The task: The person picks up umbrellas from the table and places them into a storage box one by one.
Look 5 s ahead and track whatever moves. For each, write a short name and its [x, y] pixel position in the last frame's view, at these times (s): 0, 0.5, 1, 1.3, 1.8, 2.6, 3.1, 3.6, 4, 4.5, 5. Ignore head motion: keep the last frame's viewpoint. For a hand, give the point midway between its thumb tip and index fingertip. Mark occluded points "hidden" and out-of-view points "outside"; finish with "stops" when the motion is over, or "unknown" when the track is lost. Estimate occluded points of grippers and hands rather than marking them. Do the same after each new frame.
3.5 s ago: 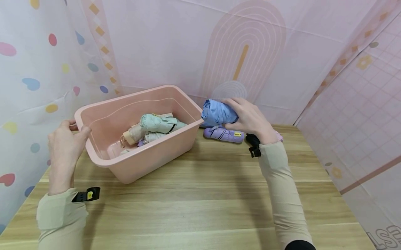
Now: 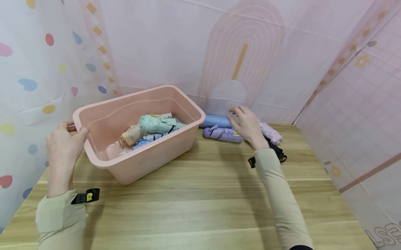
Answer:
black folded umbrella: [273, 148] [261, 143] [261, 142] [260, 142] [260, 142] [260, 142] [261, 142] [261, 138] [261, 135] [259, 131] [255, 123]
right hand: [219, 115] [247, 133] [249, 139] [249, 140] [249, 140] [250, 139] [250, 139] [251, 135] [250, 132] [247, 129] [243, 120]

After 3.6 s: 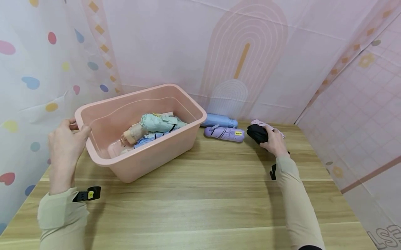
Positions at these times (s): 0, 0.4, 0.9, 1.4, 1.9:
black folded umbrella: [263, 138] [262, 135] [260, 130] [256, 122] [245, 110]
right hand: [252, 135] [251, 132] [249, 128] [245, 120] [234, 109]

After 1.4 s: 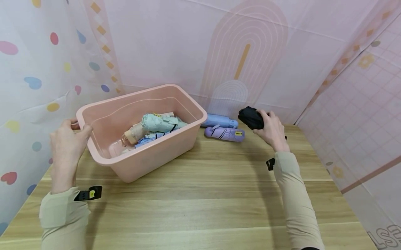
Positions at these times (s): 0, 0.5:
black folded umbrella: [256, 122] [245, 110]
right hand: [245, 120] [234, 110]

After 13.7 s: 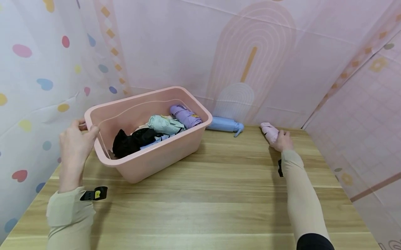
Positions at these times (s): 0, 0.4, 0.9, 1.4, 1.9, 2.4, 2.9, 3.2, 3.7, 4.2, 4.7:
pale pink folded umbrella: [272, 135] [272, 136] [271, 136] [272, 136] [272, 136] [272, 136] [272, 136] [271, 136] [270, 134] [264, 126] [258, 118]
right hand: [265, 138] [265, 139] [266, 141] [266, 141] [266, 141] [266, 141] [266, 140] [266, 140] [265, 138] [260, 131] [255, 124]

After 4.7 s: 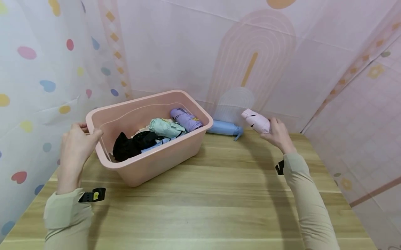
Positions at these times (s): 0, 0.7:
pale pink folded umbrella: [258, 122] [230, 102]
right hand: [255, 127] [230, 106]

